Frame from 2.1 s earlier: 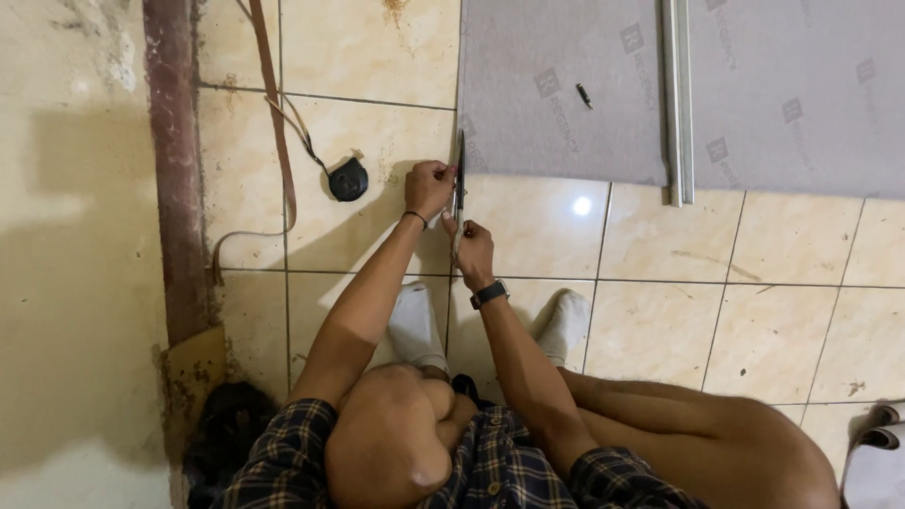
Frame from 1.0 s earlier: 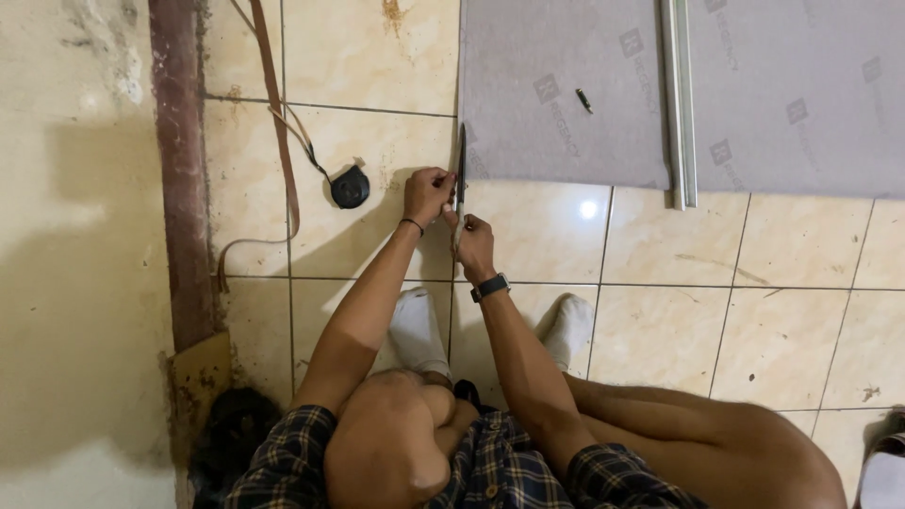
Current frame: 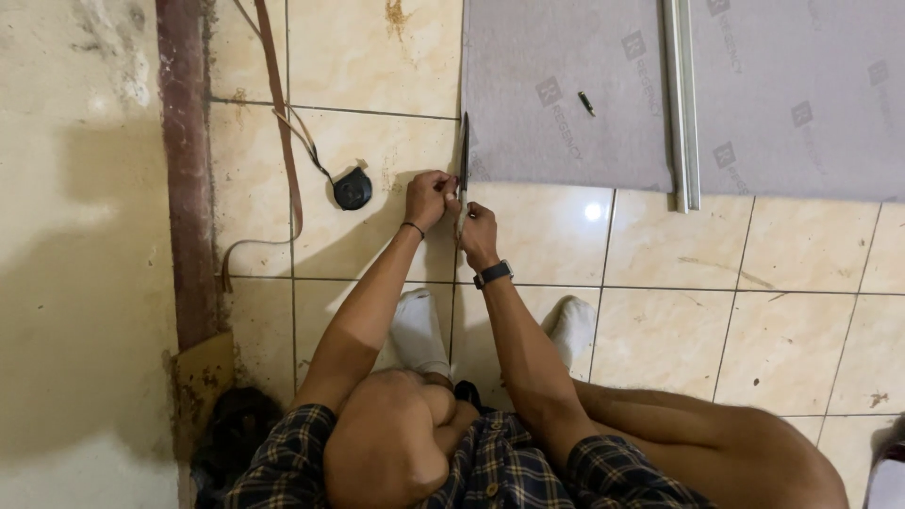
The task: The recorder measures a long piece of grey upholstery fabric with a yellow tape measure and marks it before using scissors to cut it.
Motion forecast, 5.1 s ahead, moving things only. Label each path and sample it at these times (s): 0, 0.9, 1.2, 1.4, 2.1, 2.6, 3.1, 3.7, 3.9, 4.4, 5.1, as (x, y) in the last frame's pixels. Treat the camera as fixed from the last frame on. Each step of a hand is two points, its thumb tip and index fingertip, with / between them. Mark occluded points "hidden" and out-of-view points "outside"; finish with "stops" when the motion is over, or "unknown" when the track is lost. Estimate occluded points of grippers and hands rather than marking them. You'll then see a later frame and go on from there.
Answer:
large scissors with dark blades: (464, 175) (465, 161) (467, 157) (466, 157) (462, 140) (462, 131) (463, 121) (462, 114) (461, 110) (461, 96) (460, 87)
thin grey-and-brown fabric strip: hidden hidden hidden hidden (455, 186) (455, 186) (456, 182) (455, 178) (454, 175) (454, 168) (453, 163)
right hand: (449, 197)/(457, 223) (451, 180)/(456, 207) (451, 175)/(455, 202) (449, 174)/(454, 200) (446, 158)/(453, 187) (445, 147)/(450, 176) (446, 138)/(453, 169) (445, 133)/(450, 162) (444, 128)/(450, 161) (441, 113)/(450, 148) (442, 106)/(452, 138)

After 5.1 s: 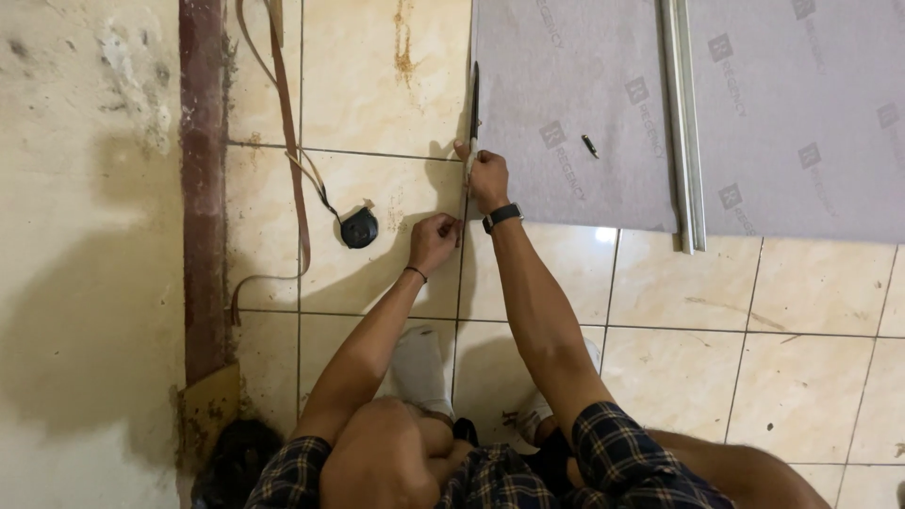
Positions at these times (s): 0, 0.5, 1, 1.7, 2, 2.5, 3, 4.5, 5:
large scissors with dark blades: (474, 124) (473, 117) (473, 108) (476, 92) (474, 88) (474, 76) (478, 61) (483, 29) (484, 19)
thin grey-and-brown fabric strip: (465, 195) (466, 193) (464, 189) (466, 181) (466, 178) (465, 171) (466, 165) (470, 145) (471, 141)
right hand: (455, 142)/(465, 173) (455, 136)/(467, 165) (455, 124)/(464, 155) (457, 105)/(464, 138) (455, 103)/(465, 136) (455, 90)/(464, 124) (459, 75)/(468, 112) (465, 40)/(473, 75) (466, 30)/(476, 65)

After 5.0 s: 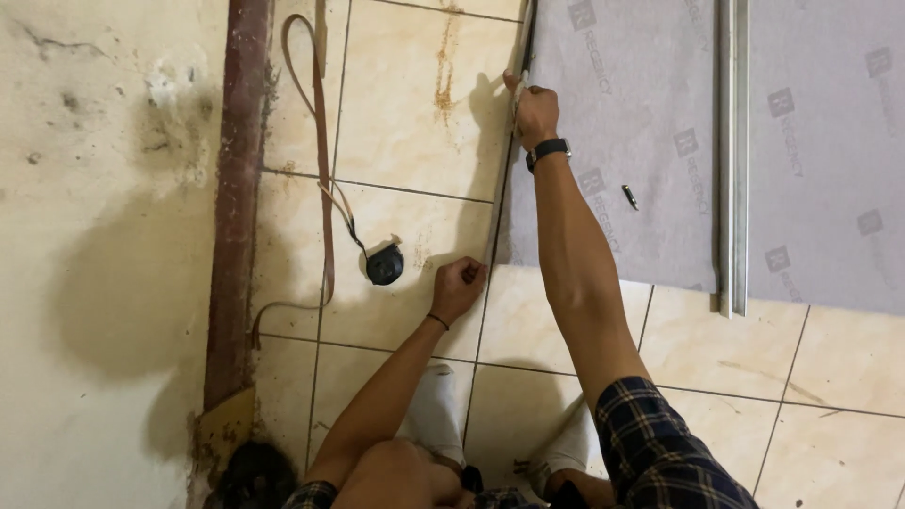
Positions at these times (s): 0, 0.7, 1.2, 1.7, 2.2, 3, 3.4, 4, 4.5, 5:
large scissors with dark blades: (526, 61) (524, 51) (525, 35) (527, 20) (530, 11) (527, 5) outside (528, 0) (526, 13) (569, 146)
thin grey-and-brown fabric strip: (502, 178) (502, 176) (502, 166) (504, 156) (507, 151) (504, 148) (505, 144) (504, 146) (502, 133) (465, 70)
left hand: (487, 267)/(481, 275) (484, 268)/(478, 275) (483, 270)/(479, 277) (483, 271)/(478, 278) (482, 273)/(477, 278) (482, 273)/(477, 279) (482, 274)/(477, 279) (482, 272)/(477, 278) (456, 254)/(459, 258) outside/(270, 15)
right hand: (507, 70)/(514, 105) (505, 58)/(513, 95) (507, 40)/(515, 79) (509, 26)/(514, 64) (511, 15)/(515, 48) (510, 5)/(519, 43) (513, 2)/(524, 35) (510, 5)/(521, 37) (517, 4)/(516, 40) (571, 152)/(580, 195)

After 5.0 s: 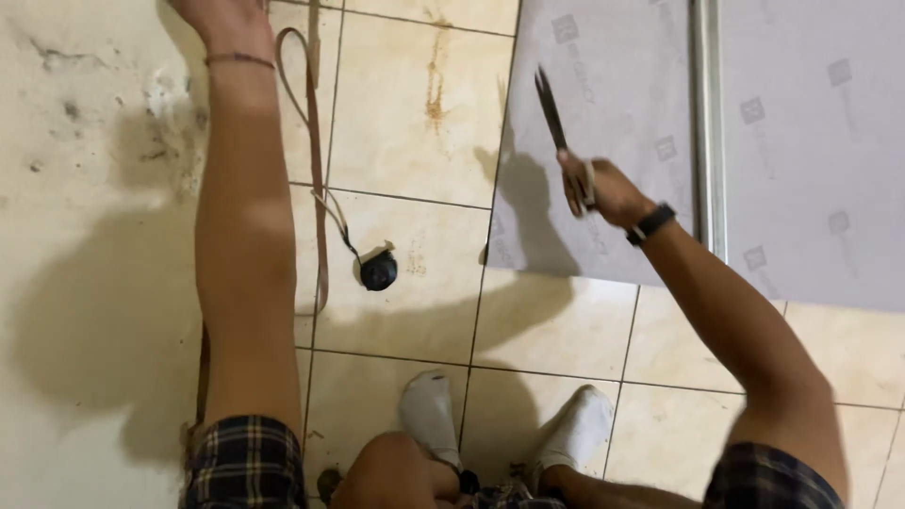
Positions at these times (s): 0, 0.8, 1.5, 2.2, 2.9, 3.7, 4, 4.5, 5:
large scissors with dark blades: (561, 144) (629, 327) (630, 336) (616, 322) (615, 321) (652, 302) stops
thin grey-and-brown fabric strip: (499, 63) outside stops
left hand: outside/(271, 19) (519, 234)/(527, 198) (531, 126)/(522, 90) outside outside (579, 91)/(580, 54) (679, 129)/(680, 108) (795, 308)/(772, 275) unknown
right hand: (563, 150)/(572, 192) (630, 371)/(655, 356) (640, 373)/(652, 340) (636, 363)/(643, 329) (640, 359)/(642, 330) (693, 337)/(717, 320) (757, 382)/(773, 377) (760, 500)/(748, 500) outside

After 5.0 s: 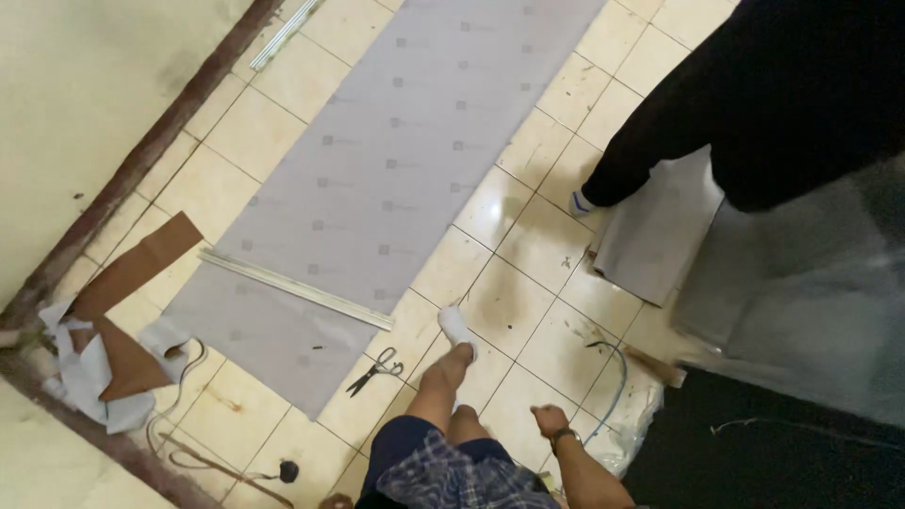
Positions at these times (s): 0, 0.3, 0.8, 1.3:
right hand: (530, 405)/(535, 414) (512, 314)/(519, 319) (518, 259)/(527, 260) (522, 209)/(531, 208)

